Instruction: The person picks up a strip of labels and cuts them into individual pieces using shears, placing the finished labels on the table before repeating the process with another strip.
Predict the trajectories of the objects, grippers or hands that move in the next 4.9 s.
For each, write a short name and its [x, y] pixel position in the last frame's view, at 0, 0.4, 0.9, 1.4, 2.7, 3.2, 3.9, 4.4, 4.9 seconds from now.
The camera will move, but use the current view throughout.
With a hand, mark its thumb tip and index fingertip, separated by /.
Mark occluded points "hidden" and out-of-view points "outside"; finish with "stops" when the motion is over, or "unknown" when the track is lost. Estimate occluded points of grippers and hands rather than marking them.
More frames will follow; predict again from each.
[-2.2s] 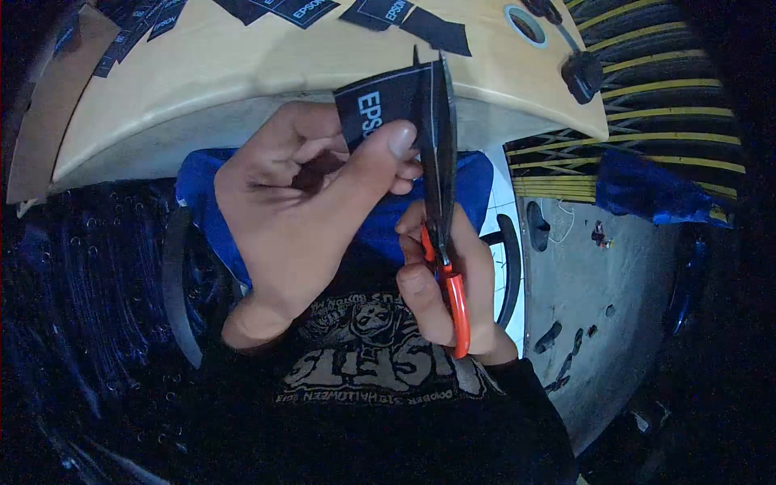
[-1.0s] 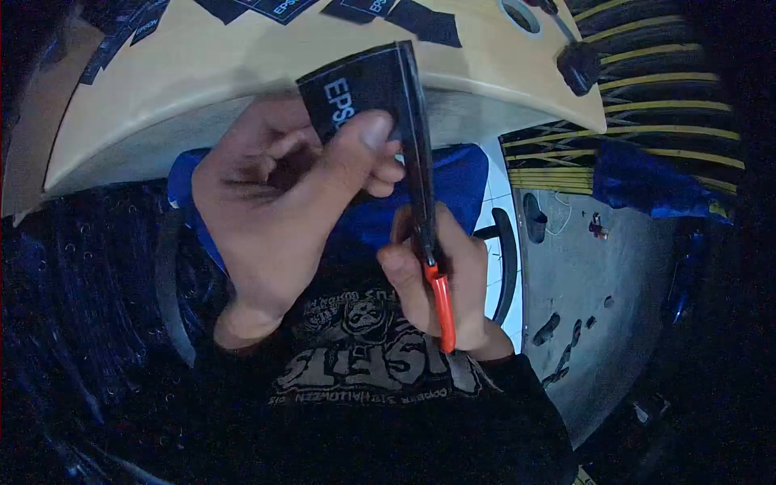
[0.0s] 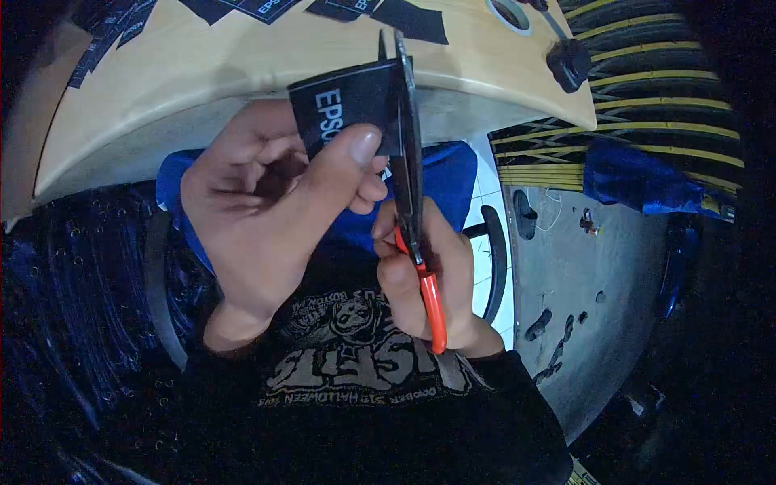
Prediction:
orange-handled shears: [412, 233] [409, 233] [403, 230] [419, 207] [459, 186] [461, 188] [459, 187] stops
black EPSON label: [347, 112] [343, 107] [335, 104] [303, 90] outside outside outside outside outside
left hand: [350, 137]/[342, 104] [349, 133]/[340, 104] [341, 129]/[334, 101] [302, 105]/[303, 92] [348, 10]/outside outside outside [353, 22]/outside outside
right hand: [353, 270]/[382, 225] [349, 263]/[380, 228] [345, 254]/[380, 226] [368, 246]/[391, 218] [438, 197]/[427, 194] [437, 200]/[427, 197] [436, 199]/[429, 195] [432, 197]/[421, 198] [431, 201]/[421, 198]

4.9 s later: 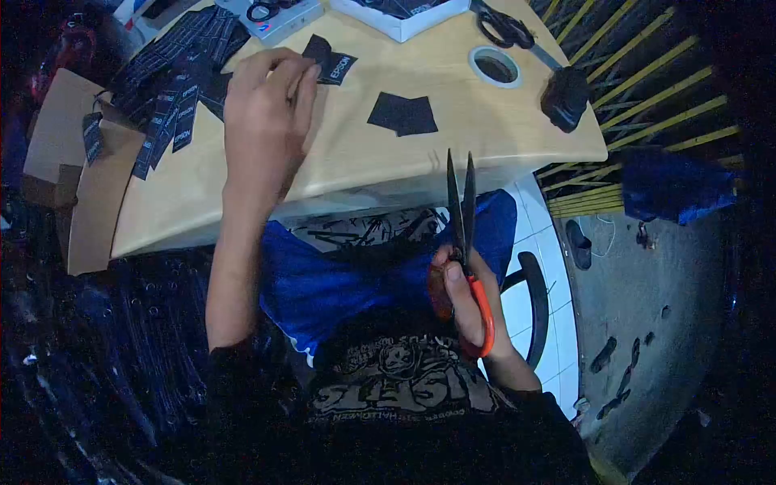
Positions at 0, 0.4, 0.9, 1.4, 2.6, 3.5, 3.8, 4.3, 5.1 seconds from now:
orange-handled shears: [463, 255] [467, 253] [466, 254] [466, 256] [464, 258] [464, 261] [457, 264] [449, 261] [440, 263]
black EPSON label: [318, 52] [332, 62] [376, 56] stops
black EPSON label: [388, 112] [388, 112] [388, 112] [387, 112] [339, 63] [339, 63] hidden hidden hidden
black EPSON label: [417, 115] [417, 115] [417, 115] [417, 115] [417, 115] [359, 113] [349, 79] [345, 60] [345, 60]
left hand: [313, 74]/[310, 67] [305, 49]/[321, 58] [353, 78]/[357, 66] [390, 127]/[399, 91] [303, 49]/[290, 47] [343, 121]/[338, 103] [338, 84]/[318, 70] [235, 88]/[231, 66] [240, 86]/[244, 63]
right hand: [441, 267]/[436, 264] [447, 266]/[441, 265] [445, 265]/[440, 265] [446, 266]/[440, 268] [446, 268]/[442, 271] [441, 274]/[437, 275] [434, 277]/[431, 278] [427, 272]/[425, 275] [416, 281]/[416, 277]

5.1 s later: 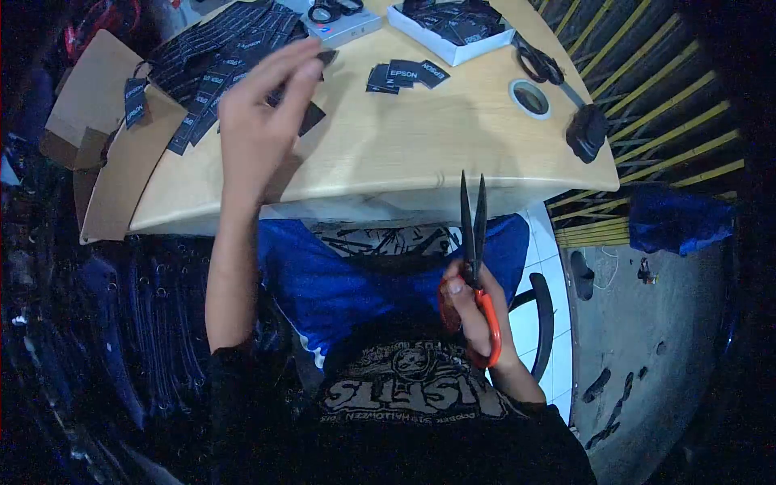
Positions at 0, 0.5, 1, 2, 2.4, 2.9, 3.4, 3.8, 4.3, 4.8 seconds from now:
orange-handled shears: [473, 269] [483, 240] [477, 218] [496, 184] [480, 237] [442, 290] [449, 292] stops
strip of black EPSON labels: [303, 115] [352, 157] [351, 156] [366, 188] [340, 169] [335, 174] [344, 191] stops
left hand: [323, 74]/[327, 54] [417, 215]/[421, 189] [397, 242]/[398, 226] [428, 219]/[436, 214] [392, 192]/[390, 178] [397, 193]/[378, 163] [413, 215]/[397, 184] [419, 221]/[405, 193] [425, 221]/[408, 185] [419, 208]/[403, 182]
right hand: [450, 283]/[448, 281] [453, 246]/[450, 239] [440, 214]/[451, 202] [449, 207]/[462, 183] [442, 253]/[453, 225] [399, 317]/[414, 275] [392, 328]/[420, 270] [395, 330]/[423, 274] [398, 322]/[429, 280] [408, 310]/[432, 286]

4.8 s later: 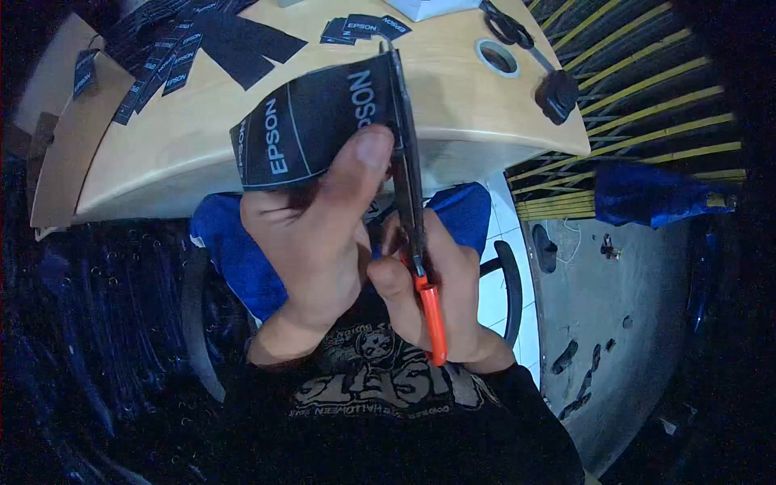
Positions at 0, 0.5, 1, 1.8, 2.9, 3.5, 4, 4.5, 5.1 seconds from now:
orange-handled shears: [415, 246] [412, 241] [434, 230] [452, 191] [472, 201] [428, 270] [430, 278] [423, 277] [423, 275]
strip of black EPSON labels: [285, 133] [289, 133] [302, 148] [402, 228] [334, 232] [319, 194] [323, 206] [317, 206] [318, 201]
left hand: [373, 129]/[353, 100] [364, 138]/[357, 131] [373, 167]/[360, 142] [375, 252]/[362, 203] [389, 239]/[375, 197] [385, 187]/[373, 167] [391, 205]/[380, 184] [384, 205]/[368, 181] [382, 200]/[369, 179]
right hand: [364, 268]/[392, 242] [357, 260]/[390, 235] [377, 261]/[405, 233] [401, 218]/[401, 188] [396, 228]/[424, 197] [372, 313]/[397, 248] [372, 321]/[398, 252] [366, 322]/[393, 250] [364, 319]/[390, 249]

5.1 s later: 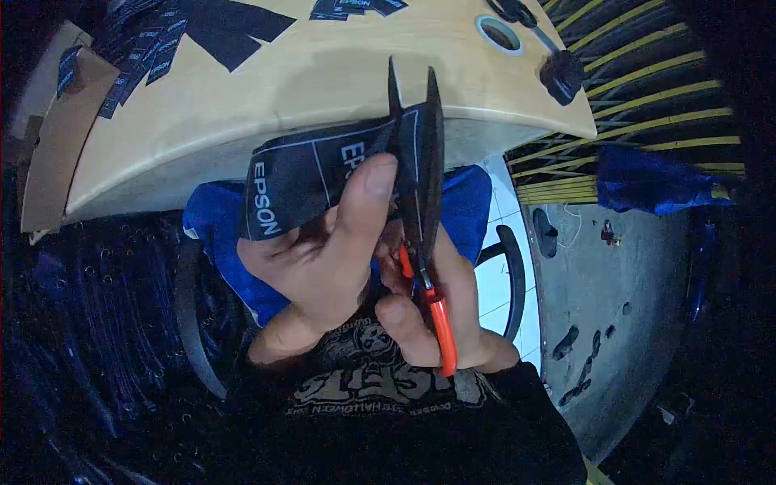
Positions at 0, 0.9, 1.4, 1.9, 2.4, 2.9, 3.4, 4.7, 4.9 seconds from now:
orange-handled shears: [422, 261] [418, 263] [415, 261] [416, 261] [416, 258] [417, 256] [418, 252] [408, 245] [408, 244]
strip of black EPSON labels: [298, 179] [296, 188] [294, 185] [292, 184] [297, 174] [305, 147] stops
left hand: [373, 176]/[356, 151] [376, 182]/[359, 159] [371, 180]/[351, 159] [369, 182]/[346, 158] [381, 191]/[364, 168] [374, 168]/[374, 153] [375, 168]/[372, 154] [373, 167]/[369, 150] [371, 163]/[368, 152]
right hand: [357, 311]/[385, 233] [351, 309]/[380, 235] [348, 310]/[380, 231] [351, 300]/[379, 235] [353, 316]/[385, 231] [354, 306]/[384, 233] [355, 300]/[386, 237] [355, 270]/[390, 233] [355, 268]/[390, 233]

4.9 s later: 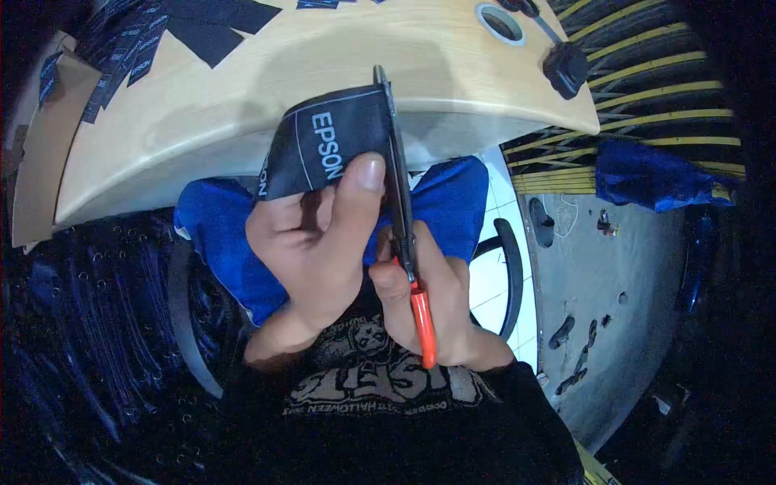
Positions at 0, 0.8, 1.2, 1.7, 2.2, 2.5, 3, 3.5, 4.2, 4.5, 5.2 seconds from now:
orange-handled shears: [406, 249] [439, 199] [467, 133] [474, 74] [432, 198] [394, 229] [393, 240] [395, 245] [390, 237] [390, 231] [390, 181]
strip of black EPSON labels: [298, 152] [330, 213] [305, 185] [282, 155] [231, 106] [248, 115] [238, 141] [243, 142] [239, 124] [255, 123] [272, 89]
left hand: [367, 168]/[363, 156] [395, 268]/[399, 242] [339, 196]/[341, 187] [329, 165]/[332, 141] [275, 84]/[286, 85] [309, 97]/[302, 92] [311, 130]/[290, 110] [316, 129]/[304, 112] [306, 108]/[298, 99] [326, 119]/[318, 112] [333, 88]/[345, 111]
right hand: [350, 277]/[387, 236] [402, 215]/[405, 210] [416, 160]/[418, 143] [411, 99]/[427, 83] [374, 220]/[395, 191] [346, 266]/[366, 226] [329, 286]/[361, 233] [339, 272]/[366, 246] [334, 282]/[370, 238] [341, 285]/[366, 229] [331, 207]/[364, 177]

